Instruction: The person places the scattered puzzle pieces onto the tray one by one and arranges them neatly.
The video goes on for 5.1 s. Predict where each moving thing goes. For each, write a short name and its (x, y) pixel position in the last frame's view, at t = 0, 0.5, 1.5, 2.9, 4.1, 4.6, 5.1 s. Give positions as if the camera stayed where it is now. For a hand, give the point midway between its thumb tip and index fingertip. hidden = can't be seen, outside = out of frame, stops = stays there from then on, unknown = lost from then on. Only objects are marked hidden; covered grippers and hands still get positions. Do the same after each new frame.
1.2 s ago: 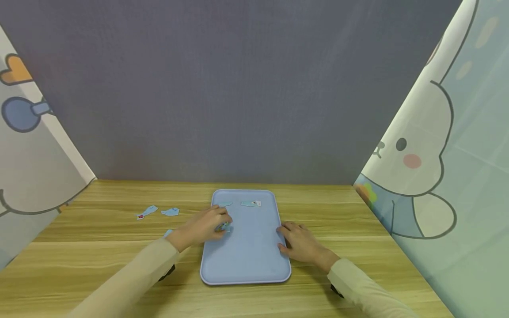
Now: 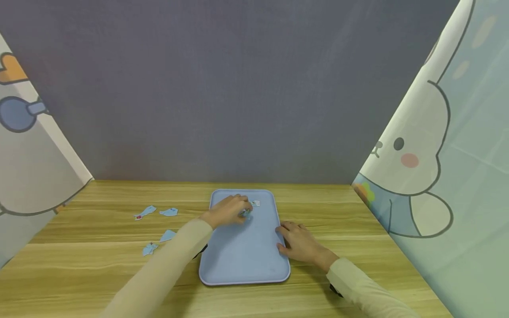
left hand: (246, 219) (252, 215) (253, 219) (249, 219) (215, 230) (199, 233) (178, 238)

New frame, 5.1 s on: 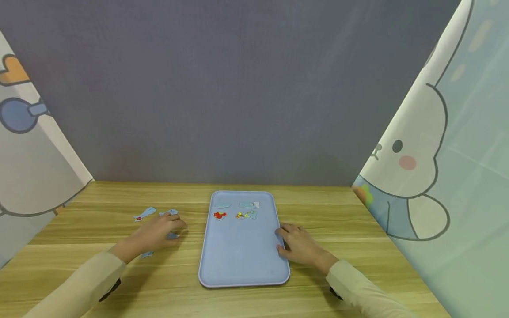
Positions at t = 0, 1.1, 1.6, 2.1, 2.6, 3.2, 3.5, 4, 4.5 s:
plain light blue triangular puzzle piece: (171, 236) (171, 236) (170, 236) (171, 234) (180, 230) (198, 229) (209, 228) (218, 227) (219, 227)
left hand: (177, 239) (164, 242) (164, 241) (166, 240) (177, 236) (195, 234) (205, 233) (216, 232) (217, 234)

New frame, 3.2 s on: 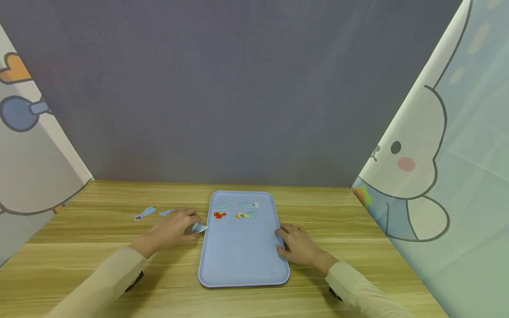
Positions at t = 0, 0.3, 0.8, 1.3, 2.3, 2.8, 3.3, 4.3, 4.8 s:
plain light blue triangular puzzle piece: (198, 228) (209, 227) (218, 226) stops
left hand: (195, 233) (205, 232) (216, 231) (217, 233) (217, 236) (212, 229) (198, 226) (171, 219) (166, 219)

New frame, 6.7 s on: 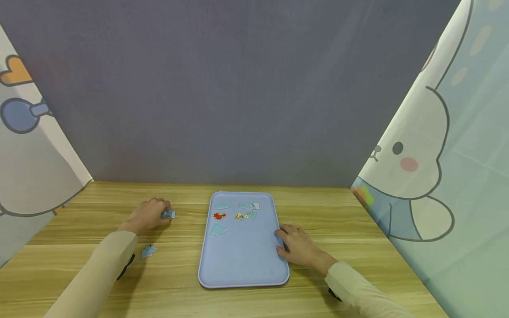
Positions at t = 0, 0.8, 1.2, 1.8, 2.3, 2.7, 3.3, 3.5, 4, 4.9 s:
light blue puzzle piece with blue spot: (169, 215) (174, 218) (181, 220) (193, 221) (206, 225) (218, 229) (231, 229) (236, 229) (244, 226) (250, 227)
left hand: (164, 220) (169, 223) (178, 224) (191, 226) (204, 229) (217, 233) (229, 235) (235, 234) (243, 232) (249, 234)

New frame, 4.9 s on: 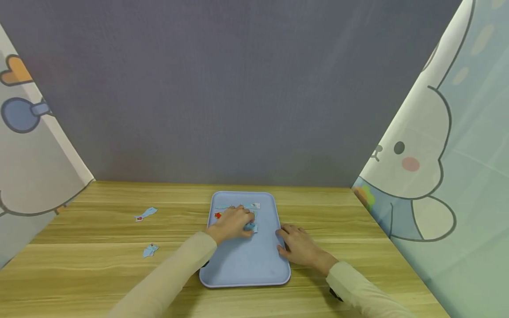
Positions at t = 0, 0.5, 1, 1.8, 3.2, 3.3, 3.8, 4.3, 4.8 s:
left hand: (250, 233) (252, 232) (250, 231) (237, 231) (186, 244) (182, 246) (163, 253) (151, 256) (149, 257)

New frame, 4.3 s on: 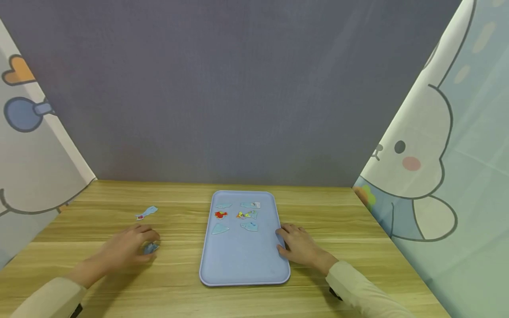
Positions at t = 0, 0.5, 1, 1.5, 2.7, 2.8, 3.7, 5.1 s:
light blue puzzle piece with dark mark: (151, 248) (151, 248) (150, 248) (150, 248) (163, 245) (166, 244) (192, 244) (220, 246)
left hand: (151, 254) (148, 255) (149, 254) (149, 253) (161, 252) (164, 252) (191, 252) (219, 255)

